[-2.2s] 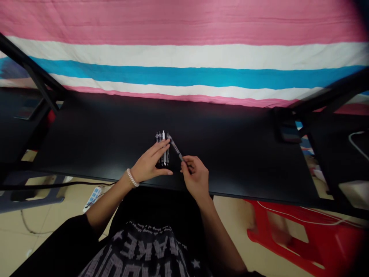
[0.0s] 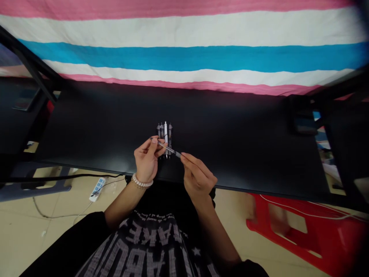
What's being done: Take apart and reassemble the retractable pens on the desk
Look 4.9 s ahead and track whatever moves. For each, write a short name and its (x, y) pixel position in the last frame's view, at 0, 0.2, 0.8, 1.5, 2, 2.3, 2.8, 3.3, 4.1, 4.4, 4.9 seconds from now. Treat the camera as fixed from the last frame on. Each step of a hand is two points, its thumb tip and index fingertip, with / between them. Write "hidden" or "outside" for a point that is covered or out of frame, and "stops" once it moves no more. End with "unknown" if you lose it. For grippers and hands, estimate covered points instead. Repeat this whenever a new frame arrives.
grey retractable pen: (171, 150) (170, 148) (169, 149) (167, 152) (168, 156) (205, 137) stops
grey retractable pen: (170, 138) (170, 138) (170, 138) (170, 138) (170, 138) (170, 138) (171, 138) (165, 151) stops
left hand: (157, 138)/(158, 137) (157, 138)/(158, 137) (157, 139)/(159, 138) (159, 139)/(161, 136) (147, 131)/(162, 134) (163, 143)/(164, 131) (165, 150)/(172, 144) (159, 138)/(161, 132) (152, 134)/(154, 133) stops
right hand: (184, 160)/(179, 157) (183, 158)/(181, 154) (184, 158)/(183, 155) (173, 165)/(166, 167) (175, 166)/(170, 166) (208, 149)/(209, 144) (169, 152)/(167, 151) (173, 165)/(171, 157) (177, 160)/(178, 154) (180, 157)/(178, 153) (179, 160)/(174, 159)

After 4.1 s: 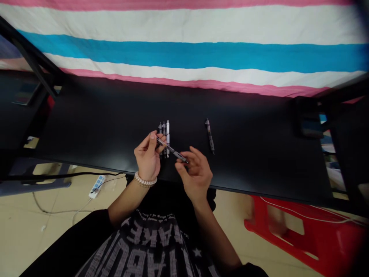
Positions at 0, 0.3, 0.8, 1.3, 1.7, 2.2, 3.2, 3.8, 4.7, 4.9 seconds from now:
grey retractable pen: (172, 151) (169, 148) (170, 150) (170, 149) (167, 152) (158, 157) (202, 139) stops
white retractable pen: (168, 138) (168, 138) (168, 138) (168, 138) (168, 138) (168, 138) (172, 136) (165, 152) stops
left hand: (155, 133)/(157, 132) (153, 132)/(155, 131) (153, 133)/(155, 133) (153, 134)/(155, 133) (153, 133)/(155, 134) (139, 136)/(148, 136) (165, 146)/(168, 143) (160, 137)/(163, 135) (150, 133)/(151, 132) (150, 134)/(151, 133)
right hand: (180, 160)/(180, 154) (183, 157)/(181, 153) (183, 161)/(177, 159) (179, 159)/(180, 154) (176, 159)/(172, 159) (167, 168)/(166, 164) (168, 148)/(166, 148) (170, 170)/(168, 162) (175, 163)/(176, 156) (177, 161)/(176, 155)

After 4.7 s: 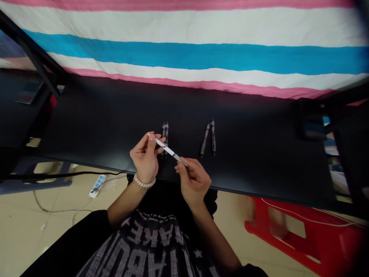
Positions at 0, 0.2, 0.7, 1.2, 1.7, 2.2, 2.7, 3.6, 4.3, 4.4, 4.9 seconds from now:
white retractable pen: (170, 152) (170, 151) (160, 146) (160, 146) (172, 155) (169, 153) (168, 156) (188, 146) (202, 143) stops
grey retractable pen: (167, 137) (167, 137) (167, 137) (167, 137) (167, 137) (167, 137) (167, 137) (167, 137) (173, 138) (170, 142) (168, 151)
left hand: (154, 134)/(155, 133) (153, 134)/(154, 133) (143, 132)/(145, 132) (141, 132)/(143, 132) (156, 138)/(157, 137) (153, 137)/(154, 136) (154, 138)/(155, 136) (157, 132)/(165, 127) (164, 145)/(165, 138) (161, 141)/(160, 132) (157, 137)/(157, 134)
right hand: (178, 163)/(179, 157) (180, 162)/(179, 156) (187, 165)/(183, 163) (189, 166)/(188, 163) (184, 168)/(179, 164) (181, 164)/(179, 162) (177, 163)/(173, 168) (191, 160)/(190, 160) (173, 153)/(171, 151) (174, 159)/(172, 153) (179, 163)/(175, 159)

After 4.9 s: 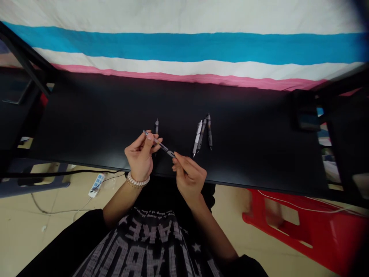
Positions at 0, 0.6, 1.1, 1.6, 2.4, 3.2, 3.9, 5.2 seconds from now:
grey retractable pen: (162, 146) (160, 142) (160, 144) (160, 144) (148, 153) (180, 143) (194, 139) (194, 139)
grey retractable pen: (156, 130) (156, 130) (156, 130) (156, 130) (156, 130) (156, 130) (163, 139) (162, 143)
left hand: (152, 133)/(151, 131) (148, 131)/(146, 127) (149, 132)/(147, 129) (150, 133)/(149, 130) (121, 128)/(139, 144) (151, 124)/(155, 121) (162, 131)/(161, 124) (154, 131)/(154, 129)
right hand: (175, 159)/(171, 154) (174, 155)/(175, 147) (177, 156)/(172, 155) (177, 155)/(176, 156) (165, 166)/(160, 168) (183, 160)/(183, 155) (166, 155)/(159, 154) (176, 158)/(171, 154)

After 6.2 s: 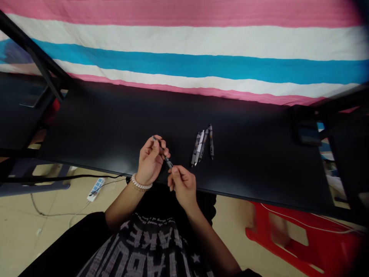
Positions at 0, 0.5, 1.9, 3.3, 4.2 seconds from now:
grey retractable pen: (212, 142) (212, 142) (184, 127) (173, 153) (171, 154)
white retractable pen: (199, 147) (199, 147) (176, 127) stops
grey retractable pen: (195, 148) (195, 148) (173, 126) (172, 130) (172, 130)
grey retractable pen: (164, 156) (160, 161) (169, 123) (168, 130) (168, 130)
left hand: (157, 139)/(161, 140) (154, 135)/(162, 140) (182, 150)/(185, 128) (165, 143)/(162, 137) (162, 143)/(160, 142)
right hand: (171, 167)/(166, 174) (166, 173)/(163, 172) (183, 136)/(182, 129) (182, 164)/(180, 159) (183, 167)/(179, 163)

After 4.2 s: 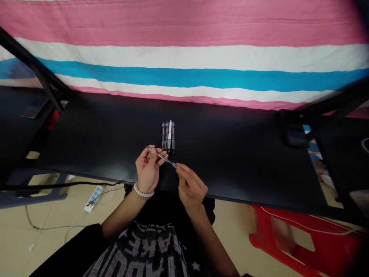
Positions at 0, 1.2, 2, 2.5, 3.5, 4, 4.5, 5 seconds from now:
grey retractable pen: (165, 159) (161, 164) (193, 150) (201, 145) stops
grey retractable pen: (173, 136) (173, 136) (173, 136) (174, 137) (168, 163) stops
left hand: (157, 149)/(156, 148) (145, 144)/(153, 149) (156, 144)/(157, 138) (157, 153)/(159, 152) (161, 151)/(161, 147) (156, 149)/(154, 147) (153, 149)/(153, 147) (157, 151)/(155, 150)
right hand: (179, 172)/(174, 168) (172, 170)/(169, 185) (200, 162)/(196, 166) (176, 150)/(174, 145) (178, 176)/(174, 174) (179, 173)/(179, 166) stops

